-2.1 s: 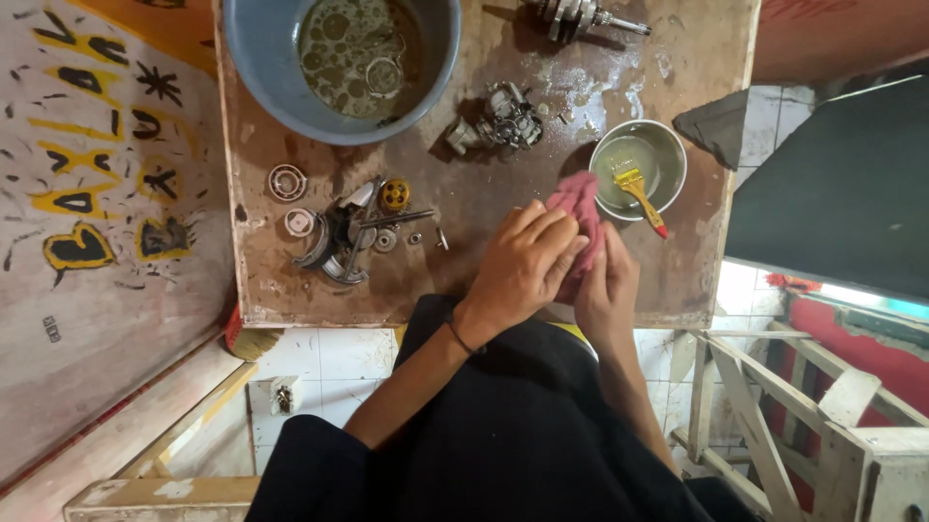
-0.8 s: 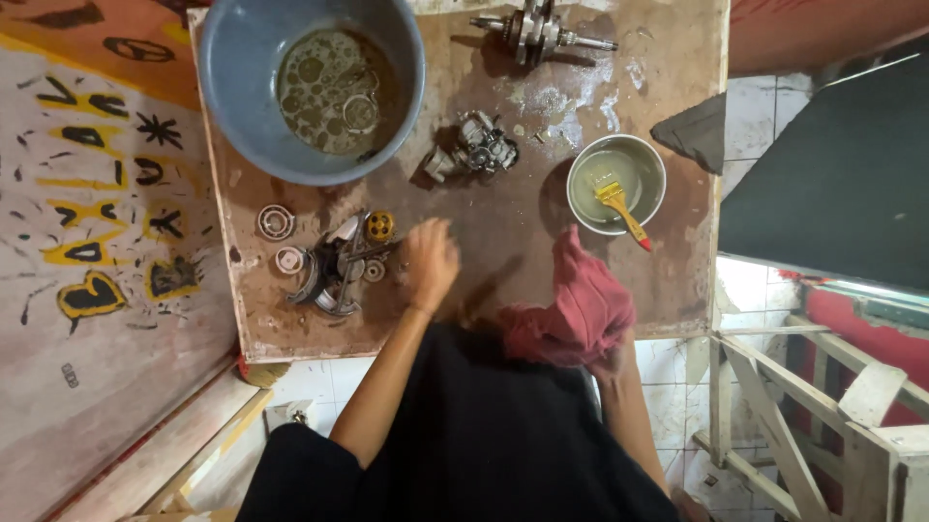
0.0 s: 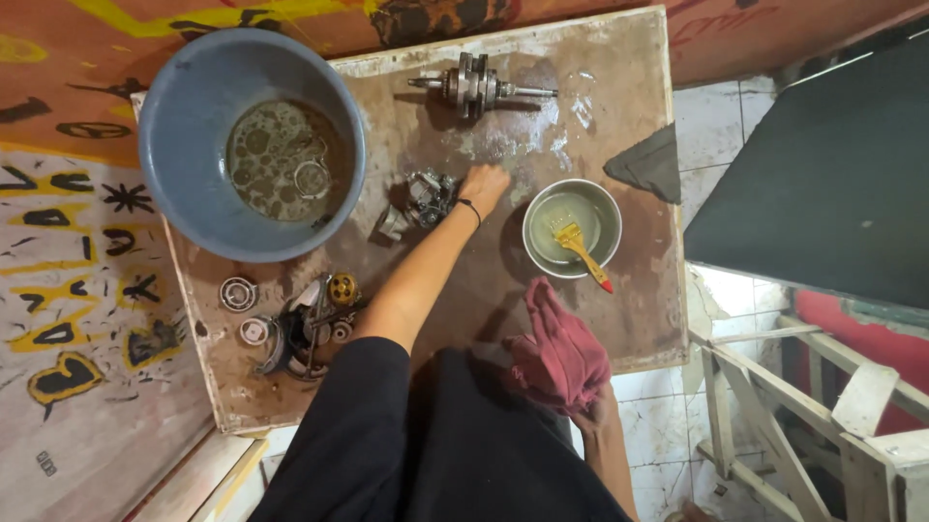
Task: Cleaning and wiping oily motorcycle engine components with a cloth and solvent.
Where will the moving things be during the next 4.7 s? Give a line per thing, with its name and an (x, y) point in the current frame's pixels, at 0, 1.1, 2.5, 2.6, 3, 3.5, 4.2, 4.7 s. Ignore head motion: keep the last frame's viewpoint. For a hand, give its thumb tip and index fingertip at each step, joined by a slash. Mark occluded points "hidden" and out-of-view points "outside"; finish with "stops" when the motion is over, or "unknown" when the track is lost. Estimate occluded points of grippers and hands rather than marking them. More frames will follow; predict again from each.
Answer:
pink cloth: (560, 357) (496, 332) (461, 409) (480, 385) (468, 384) (539, 369) (554, 367) (557, 366)
grey metal housing: (421, 202) (421, 202) (421, 202) (421, 202) (421, 202) (421, 202) (421, 202) (408, 236)
left hand: (493, 184)/(496, 187) (493, 343)/(498, 337) (432, 408)/(422, 400) (435, 407)/(429, 398) (422, 371)/(430, 368) (368, 339)/(362, 343) (406, 229)/(408, 201) (422, 262)/(400, 255)
right hand: (595, 361)/(573, 342) (495, 349)/(495, 324) (474, 384)/(462, 333) (478, 372)/(467, 329) (487, 379)/(465, 339) (576, 355)/(545, 335) (595, 357)/(562, 336) (597, 348)/(563, 328)

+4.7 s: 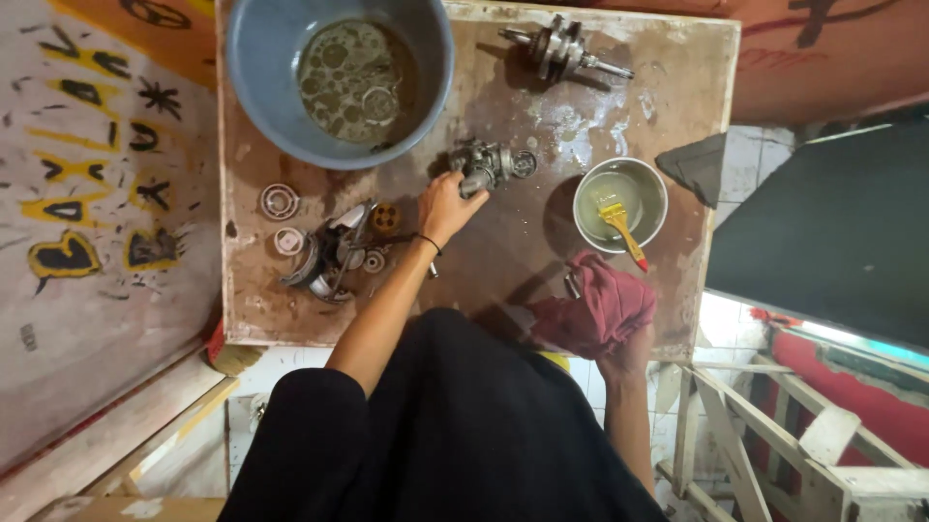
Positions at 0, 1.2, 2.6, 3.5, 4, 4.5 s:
pink cloth: (602, 307) (594, 302) (583, 222) (554, 226) (550, 240) (529, 227)
round black metal cup disc: (523, 162) (531, 152) (542, 229) hidden hidden hidden
grey metal housing: (480, 165) (478, 120) stops
left hand: (487, 194)/(465, 185) (536, 184)/(545, 155) (523, 232)/(561, 203) (526, 206)/(565, 180) (518, 218)/(556, 181) (487, 175)/(539, 197)
right hand: (646, 294)/(614, 273) (633, 292)/(600, 270) (576, 235)/(578, 228) (537, 271)/(544, 223) (550, 281)/(550, 229) (514, 253)/(511, 237)

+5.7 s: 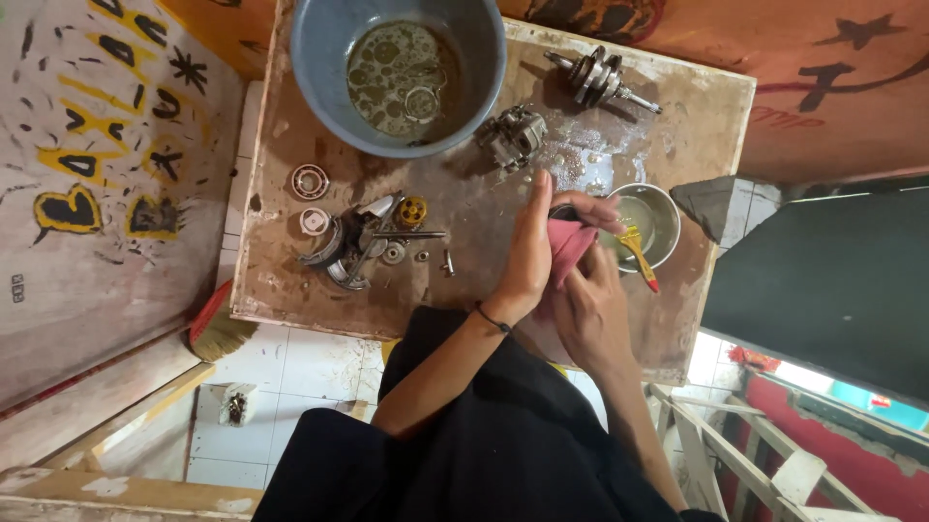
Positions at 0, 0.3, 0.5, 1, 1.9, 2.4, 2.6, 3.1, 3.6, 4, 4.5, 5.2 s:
pink cloth: (569, 246) (577, 232) (556, 241) (572, 259) (581, 233) (568, 290) (571, 293) (613, 319) (619, 263) (569, 251) (571, 249) (643, 243)
round black metal cup disc: (566, 215) (568, 214) (555, 209) (574, 216) (564, 198) (579, 209) (587, 218) (544, 212) (552, 216) (557, 210) (569, 219) (586, 212)
left hand: (534, 176)/(605, 216) (547, 176)/(611, 216) (513, 166)/(591, 216) (542, 166)/(594, 234) (533, 153)/(591, 204) (550, 149)/(598, 230) (571, 158)/(609, 230) (505, 151)/(572, 183) (511, 152)/(598, 158) (526, 156)/(602, 192) (537, 168)/(608, 214) (580, 206)/(576, 177)
right hand: (561, 286)/(555, 266) (564, 264)/(565, 224) (555, 273)/(548, 237) (576, 273)/(563, 270) (578, 260)/(575, 250) (601, 274)/(581, 267) (602, 278)/(584, 249) (670, 282)/(646, 229) (650, 263)/(634, 228) (572, 277)/(565, 258) (567, 285)/(561, 269) (678, 244)/(662, 199)

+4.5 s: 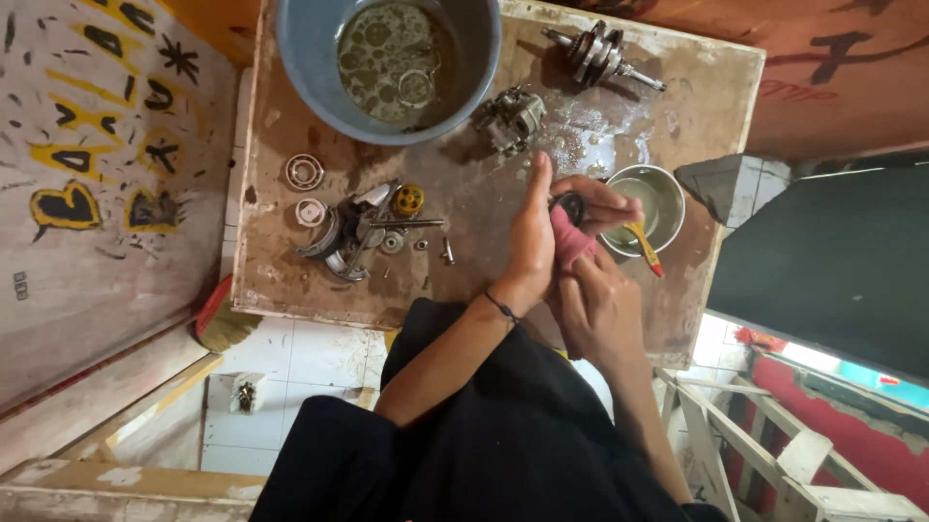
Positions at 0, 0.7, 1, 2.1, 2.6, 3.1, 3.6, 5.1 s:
pink cloth: (569, 239) (643, 231) (651, 211) (593, 207) (613, 186) (608, 206) (595, 236) (617, 225)
round black metal cup disc: (566, 209) (584, 201) (584, 203) hidden hidden (558, 220) (566, 216) (592, 235)
left hand: (532, 156)/(606, 202) (578, 195)/(573, 165) (571, 186)/(567, 173) (554, 161)/(620, 146) (563, 192)/(596, 174) (530, 174)/(593, 150) (535, 166)/(608, 133) (577, 198)/(642, 172)
right hand: (566, 277)/(559, 259) (679, 232)/(662, 185) (660, 234)/(666, 195) (577, 220)/(588, 193) (594, 181)/(585, 189) (578, 196)/(588, 191) (575, 223)/(584, 226) (616, 218)/(614, 216)

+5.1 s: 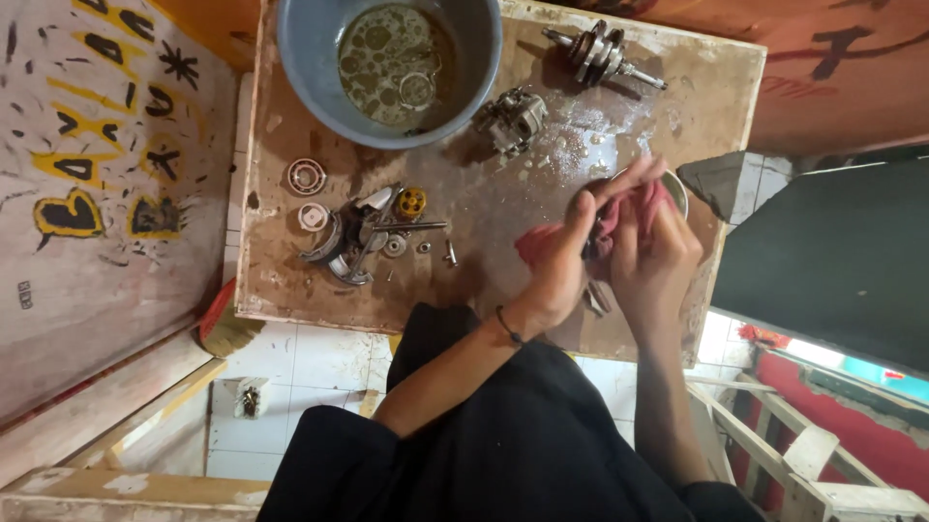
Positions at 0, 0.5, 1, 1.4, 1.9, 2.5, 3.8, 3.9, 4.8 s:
pink cloth: (617, 220) (598, 239) (578, 247) (591, 254) (584, 251) (591, 247) (622, 278) (627, 279) (611, 284)
round black metal cup disc: (592, 232) (576, 232) (572, 227) (566, 245) (572, 227) (583, 226) (582, 230) (589, 235) (580, 230)
left hand: (577, 195)/(642, 167) (555, 184)/(629, 157) (551, 190)/(626, 172) (543, 182)/(632, 161) (560, 185)/(639, 164) (571, 186)/(656, 192) (543, 169)/(630, 207) (556, 177)/(637, 211) (548, 166)/(624, 196)
right hand: (616, 214)/(614, 212) (596, 237)/(597, 228) (577, 249)/(578, 236) (583, 252)/(584, 244) (578, 247)/(585, 242) (580, 248)/(587, 231) (593, 281)/(613, 259) (587, 276)/(612, 256) (587, 286)/(595, 253)

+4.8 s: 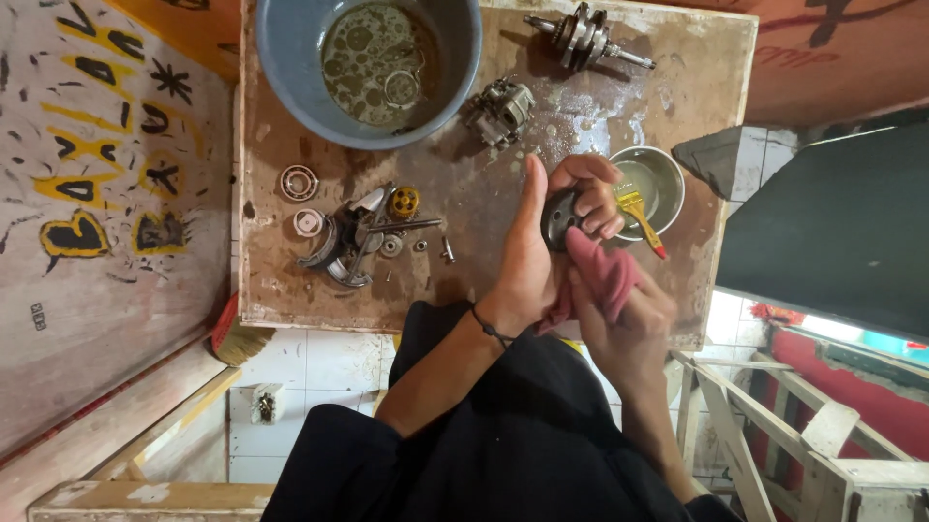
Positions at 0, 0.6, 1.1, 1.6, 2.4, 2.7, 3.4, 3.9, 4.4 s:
pink cloth: (599, 273) (577, 295) (637, 256) (613, 264) (588, 250) (574, 276) (592, 267) (602, 266) (627, 275)
round black metal cup disc: (562, 219) (549, 219) (599, 224) (590, 230) (568, 217) (565, 222) (551, 220) (556, 210) (646, 216)
left hand: (525, 155)/(605, 181) (516, 149)/(587, 177) (594, 218)/(620, 151) (558, 226)/(632, 208) (538, 176)/(596, 218) (521, 171)/(584, 232) (491, 167)/(571, 219) (499, 155)/(588, 175) (470, 169)/(581, 128)
right hand: (576, 276)/(582, 242) (569, 296)/(568, 268) (593, 249)/(616, 226) (610, 227)/(594, 242) (574, 265)/(575, 236) (565, 287)/(559, 257) (587, 266)/(576, 235) (565, 266)/(578, 232) (657, 237)/(664, 219)

